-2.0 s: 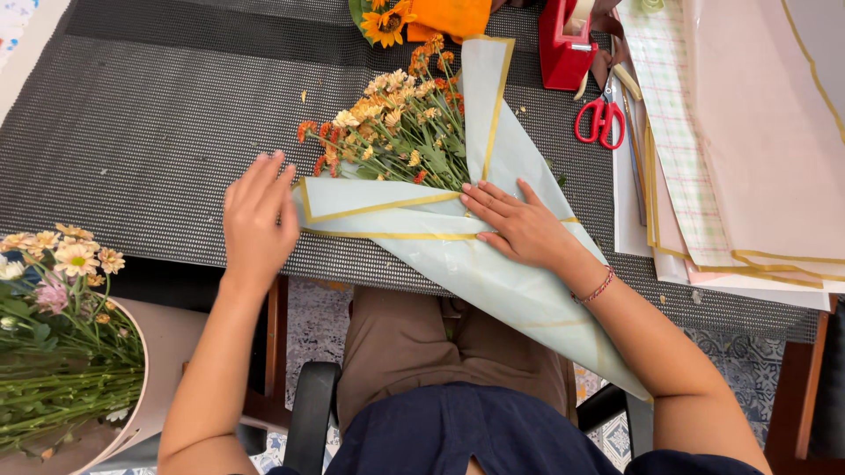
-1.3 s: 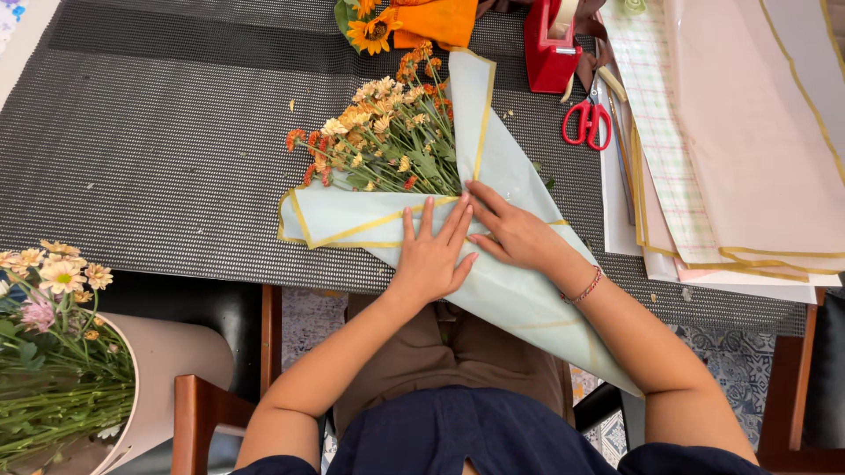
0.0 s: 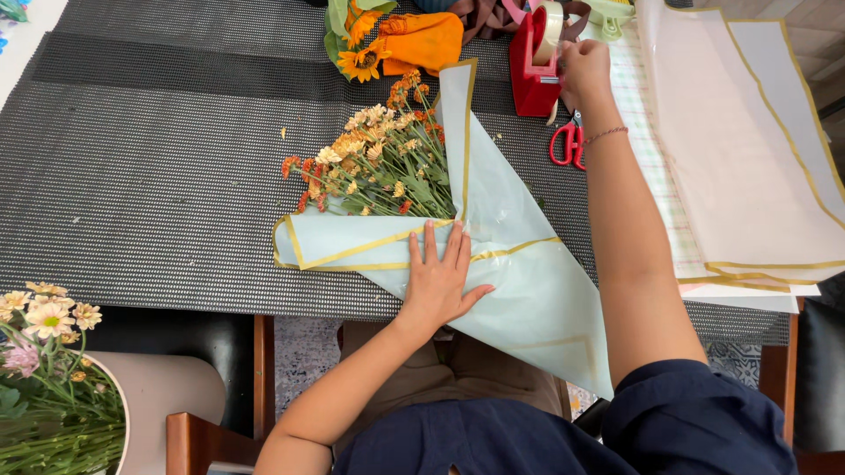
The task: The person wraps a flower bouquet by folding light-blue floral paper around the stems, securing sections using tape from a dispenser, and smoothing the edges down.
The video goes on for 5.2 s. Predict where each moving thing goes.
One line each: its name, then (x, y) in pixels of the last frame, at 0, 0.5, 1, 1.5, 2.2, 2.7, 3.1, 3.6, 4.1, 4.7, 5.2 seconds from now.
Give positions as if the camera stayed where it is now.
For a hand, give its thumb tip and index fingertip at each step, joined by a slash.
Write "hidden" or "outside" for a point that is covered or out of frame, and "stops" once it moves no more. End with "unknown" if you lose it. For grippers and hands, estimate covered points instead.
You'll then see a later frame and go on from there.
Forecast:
piece of clear tape: hidden hidden (555, 76) (552, 84) (471, 206) (445, 229) (447, 228) (444, 235) (442, 235) hidden hidden
left hand: (493, 287)/(466, 233) (493, 287)/(466, 233) (494, 286)/(467, 233) (496, 288)/(466, 234) (493, 291)/(465, 237) (489, 292)/(465, 240) (486, 290)/(464, 240) (481, 289)/(444, 244) (483, 289)/(443, 242) stops
right hand: (568, 39)/(573, 56) (562, 52)/(563, 73) (559, 77)/(557, 85) (547, 91)/(572, 91) (470, 196)/(464, 191) (442, 226)/(434, 219) (444, 224)/(434, 217) (443, 234)/(435, 225) (445, 239)/(435, 229) (446, 233)/(432, 201) (445, 240)/(444, 206)

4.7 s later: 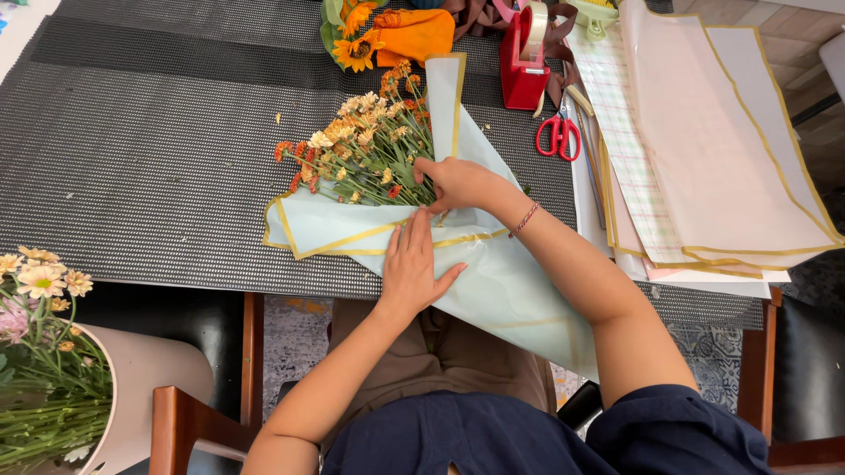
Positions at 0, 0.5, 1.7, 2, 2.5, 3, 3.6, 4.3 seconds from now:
flower bouquet in light-blue wrapping paper: (436, 222) (435, 221) (440, 222) (444, 215) (453, 219) (449, 218) (443, 221) (435, 211)
left hand: (465, 265)/(427, 216) (467, 265)/(428, 216) (466, 261)/(444, 212) (463, 256)/(436, 208) (512, 366)/(495, 364) (559, 333)/(549, 307) (525, 317)/(544, 312) (502, 322)/(515, 305)
right hand: (434, 213)/(421, 182) (433, 220)/(432, 188) (447, 214)/(459, 185) (462, 247)/(451, 201) (589, 290)/(578, 260) (573, 368)/(575, 342) (573, 379)/(585, 331) (556, 375)/(557, 362)

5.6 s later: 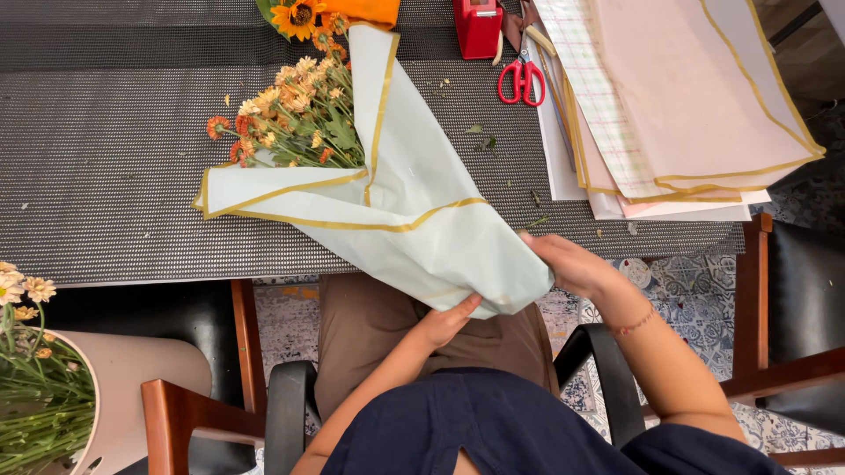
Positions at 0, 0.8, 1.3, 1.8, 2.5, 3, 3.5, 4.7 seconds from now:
flower bouquet in light-blue wrapping paper: (376, 187) (390, 169) (390, 159) (391, 167) stops
left hand: (473, 293)/(484, 272) (471, 307)/(460, 320) (510, 242)/(483, 171) (425, 181)/(420, 147) (451, 194)/(443, 153) (492, 290)/(530, 247) stops
right hand: (515, 234)/(509, 246) (514, 225)/(511, 222) (540, 189)/(536, 159) (488, 265)/(494, 210) (478, 196)/(472, 157) (534, 126)/(526, 111) (488, 14)/(499, 14) (489, 54)/(501, 46)

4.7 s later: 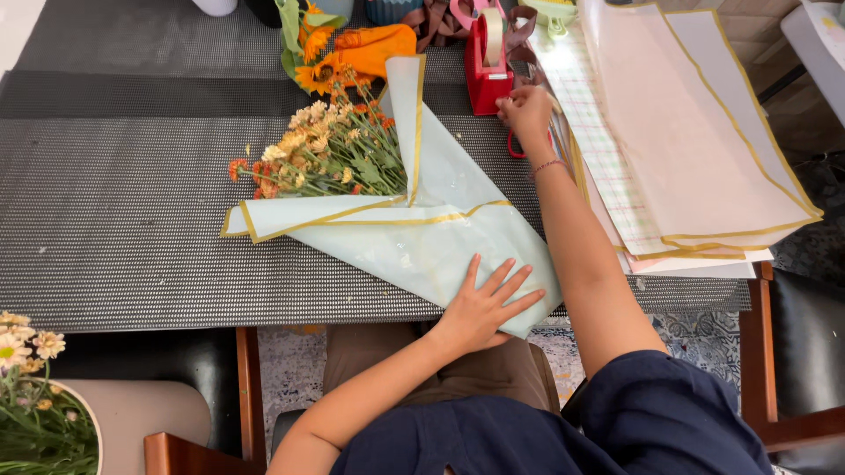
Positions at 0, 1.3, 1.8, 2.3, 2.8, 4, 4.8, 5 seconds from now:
flower bouquet in light-blue wrapping paper: (405, 208) (402, 195) (409, 200) (406, 199) (409, 196) (403, 190) (359, 204) (358, 203)
piece of clear tape: (500, 98) (566, 297) (526, 298) (522, 285) (553, 288) hidden hidden hidden
left hand: (506, 336)/(543, 293) (531, 284)/(527, 268) (525, 271)/(526, 271) (527, 266)/(525, 275) (532, 253)/(525, 264) (466, 228)/(482, 236) (506, 299)/(481, 278) (496, 303)/(474, 280)
right hand: (497, 102)/(507, 95) (574, 285)/(573, 281) (530, 298)/(531, 298) (519, 289)/(522, 294) (553, 291)/(571, 282) (536, 241)/(569, 219) (515, 349)/(527, 316) (575, 334)/(535, 313)

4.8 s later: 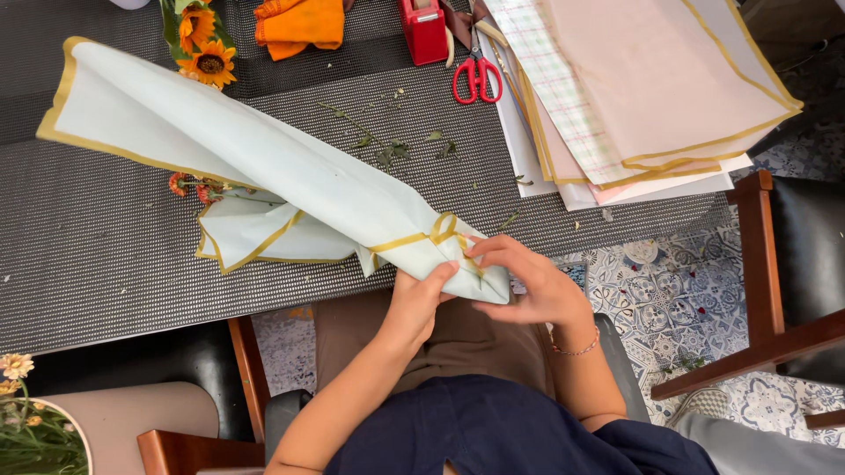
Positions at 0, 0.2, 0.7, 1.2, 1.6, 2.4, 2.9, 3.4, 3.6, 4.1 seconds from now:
piece of clear tape: hidden hidden hidden hidden hidden (464, 314) (437, 232) (436, 234) (434, 241) (440, 240)
left hand: (463, 255)/(442, 238) (457, 260)/(438, 241) (455, 250)/(436, 235) (450, 249)/(433, 234) (448, 244)/(445, 231) (469, 251)/(438, 229) (453, 241)/(437, 222) (456, 248)/(441, 226) stops
right hand: (473, 303)/(479, 268) (520, 279)/(485, 264) (491, 243)/(496, 255) (508, 284)/(515, 297) (480, 254)/(464, 265) (492, 302)/(478, 308) (443, 225)/(435, 221) (438, 234)/(436, 220) (435, 240)/(441, 212) (445, 244)/(462, 227)

